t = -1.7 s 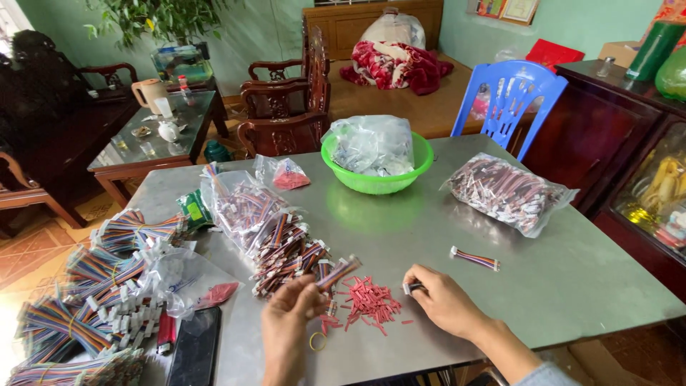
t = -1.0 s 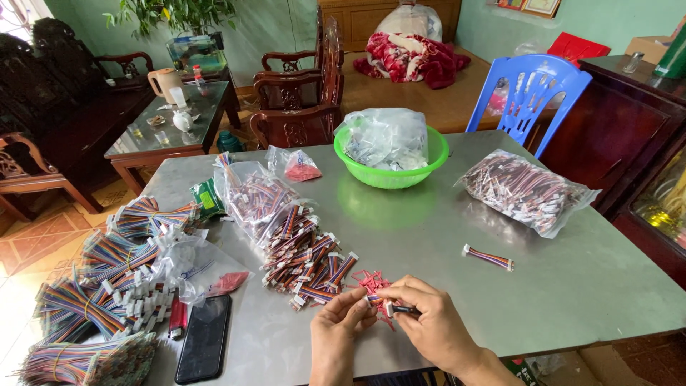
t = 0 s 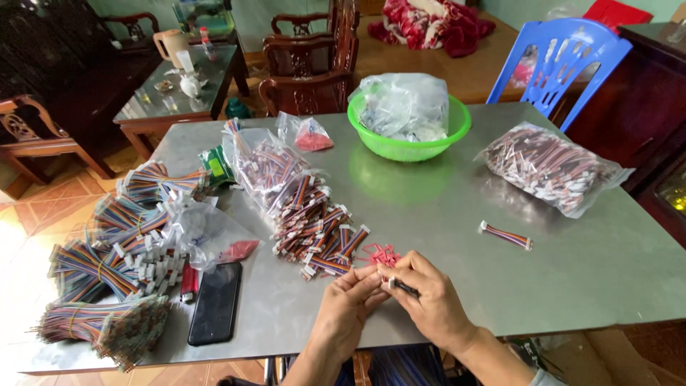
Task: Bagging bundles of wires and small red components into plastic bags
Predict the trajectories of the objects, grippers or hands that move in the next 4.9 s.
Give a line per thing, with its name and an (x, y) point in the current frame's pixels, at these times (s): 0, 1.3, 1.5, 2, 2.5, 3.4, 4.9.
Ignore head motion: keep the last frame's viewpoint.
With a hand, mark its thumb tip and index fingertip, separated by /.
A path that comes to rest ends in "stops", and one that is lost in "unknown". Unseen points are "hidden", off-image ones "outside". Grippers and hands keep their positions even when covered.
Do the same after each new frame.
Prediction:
small black tool with white tip: (403, 287) (400, 279) (395, 278) (394, 278) (411, 266) (442, 277) (397, 284)
short rainbow cable with white connectors: (384, 279) (383, 275) (380, 274) (381, 275) (389, 274) (505, 239) (505, 239)
left hand: (378, 276)/(382, 269) (374, 273)/(376, 266) (375, 275)/(377, 268) (377, 277)/(378, 268) (375, 276)/(375, 270) (359, 204)/(360, 200) (378, 282)/(380, 272)
right hand: (386, 288)/(378, 266) (394, 280)/(408, 290) (392, 280)/(407, 290) (388, 279)/(401, 289) (395, 280)/(397, 271) (433, 283)/(438, 287) (394, 284)/(409, 295)

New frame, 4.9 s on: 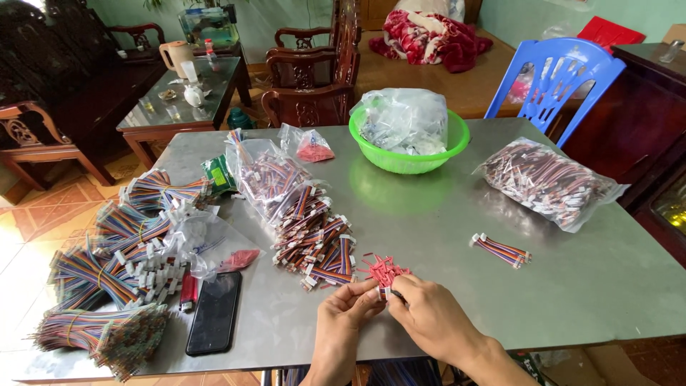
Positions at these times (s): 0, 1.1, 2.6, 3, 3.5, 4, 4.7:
small black tool with white tip: (396, 295) (470, 252) (405, 301) (398, 307) (395, 299) (399, 279) (435, 282)
short rainbow cable with white connectors: (383, 293) (465, 250) (472, 246) stops
short rainbow cable with white connectors: hidden hidden (385, 288) (383, 300) (386, 296) (387, 285) (486, 240)
left hand: (377, 292)/(378, 283) (307, 279)/(319, 264) (369, 287)/(373, 273) (375, 293)/(378, 284) (377, 297)/(378, 288) (376, 292)/(375, 284) (340, 241)/(340, 242)
right hand: (392, 295)/(407, 306) (452, 270)/(453, 257) (396, 294)/(385, 274) (383, 303)/(372, 280) (392, 300)/(405, 311) (391, 302)/(398, 292) (426, 287)/(433, 288)

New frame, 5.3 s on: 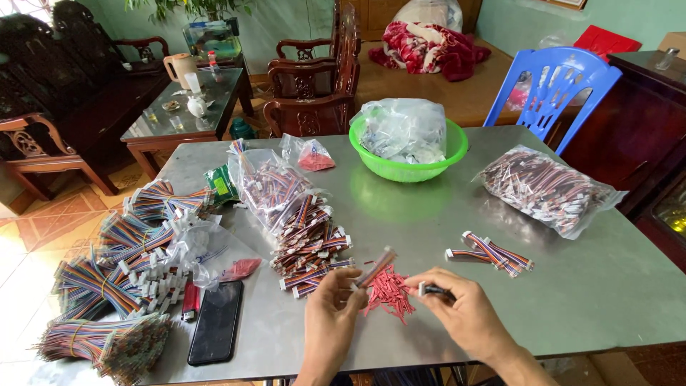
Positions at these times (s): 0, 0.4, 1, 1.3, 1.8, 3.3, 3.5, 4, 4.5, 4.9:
small black tool with white tip: (433, 291) (403, 308) (406, 299) (395, 308) (405, 302) (427, 290) (412, 307) (407, 311) (400, 301) (397, 306)
short rainbow cable with white connectors: (373, 269) (397, 290) (387, 300) (386, 305) (393, 301) (485, 253) stops
short rainbow cable with white connectors: hidden hidden hidden hidden hidden (380, 288) (386, 298) (385, 300) stops
left hand: (364, 291)/(361, 277) (373, 300)/(375, 287) (376, 303)/(376, 296) (381, 306)/(380, 300) (378, 303)/(377, 296) (358, 283)/(354, 275) (373, 294)/(370, 287) (374, 302)/(376, 287) (377, 302)/(380, 292) (379, 303)/(380, 296)
right hand: (417, 295)/(406, 287) (397, 306)/(386, 289) (394, 304)/(401, 310) (394, 310)/(409, 321) (396, 314)/(403, 303) (406, 294)/(399, 285) (402, 307)/(390, 283) (395, 307)/(386, 289) (389, 310)/(385, 298) (395, 308)/(407, 318)

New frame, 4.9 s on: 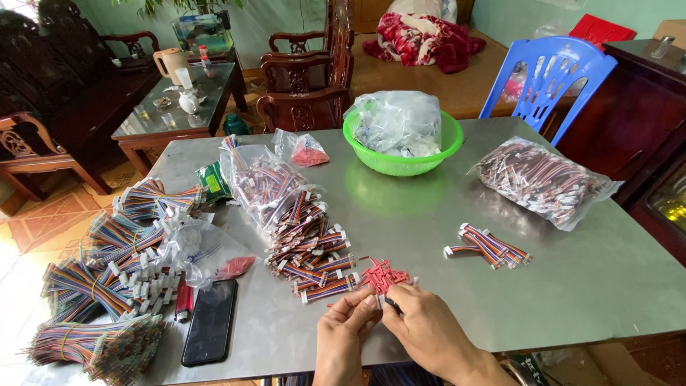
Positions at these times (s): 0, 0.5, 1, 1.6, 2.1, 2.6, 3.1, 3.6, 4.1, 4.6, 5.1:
small black tool with white tip: (390, 303) (382, 300) (463, 255) (419, 280) (427, 274) (439, 263) (391, 310) (392, 302) (382, 303) (456, 260) (429, 280)
short rainbow cable with white connectors: (381, 301) (377, 298) (453, 255) (500, 244) (500, 244) (500, 244) (500, 244) (500, 244) (500, 244) hidden hidden
short rainbow cable with white connectors: hidden hidden hidden hidden (328, 267) (363, 277) (376, 297) (377, 300) (375, 299) (449, 253) (507, 264)
left hand: (373, 301)/(374, 293) (369, 300)/(368, 290) (317, 307)/(320, 285) (302, 284)/(302, 283) (311, 272)/(312, 262) (339, 284)/(337, 277) (366, 299)/(367, 286) (368, 300)/(368, 291) (372, 303)/(371, 293) (290, 287)/(304, 264) (283, 276)/(285, 270)
right hand: (388, 305)/(401, 315) (383, 305)/(394, 313) (453, 266)/(454, 260) (409, 287)/(414, 287) (415, 279)/(408, 275) (419, 270)/(411, 259) (385, 304)/(374, 289) (386, 305)/(388, 308) (382, 305)/(390, 312) (441, 270)/(448, 260) (416, 289)/(418, 290)

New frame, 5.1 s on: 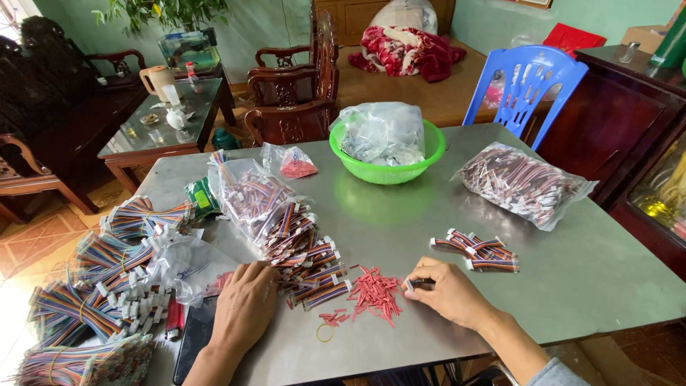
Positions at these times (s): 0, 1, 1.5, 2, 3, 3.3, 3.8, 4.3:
small black tool with white tip: (418, 284) (388, 319) (377, 310) (382, 312) (415, 276) (427, 276) (410, 279) (396, 305)
short rainbow cable with white connectors: hidden (365, 304) (363, 308) (367, 310) (406, 268) (458, 262) stops
short rainbow cable with white connectors: hidden hidden hidden hidden hidden hidden (291, 258) (364, 299)
left hand: (274, 287)/(276, 282) (355, 306)/(356, 291) (358, 309)/(360, 300) (361, 311)/(363, 303) (355, 300)/(355, 276) (340, 287)/(342, 281) (297, 259)/(306, 251) (343, 303)/(344, 292)
right hand: (406, 293)/(408, 294) (383, 311)/(368, 294) (368, 319)/(363, 305) (380, 312)/(393, 322) (415, 284)/(417, 287) (414, 283)/(413, 278) (414, 284)/(411, 284) (387, 308)/(369, 292)

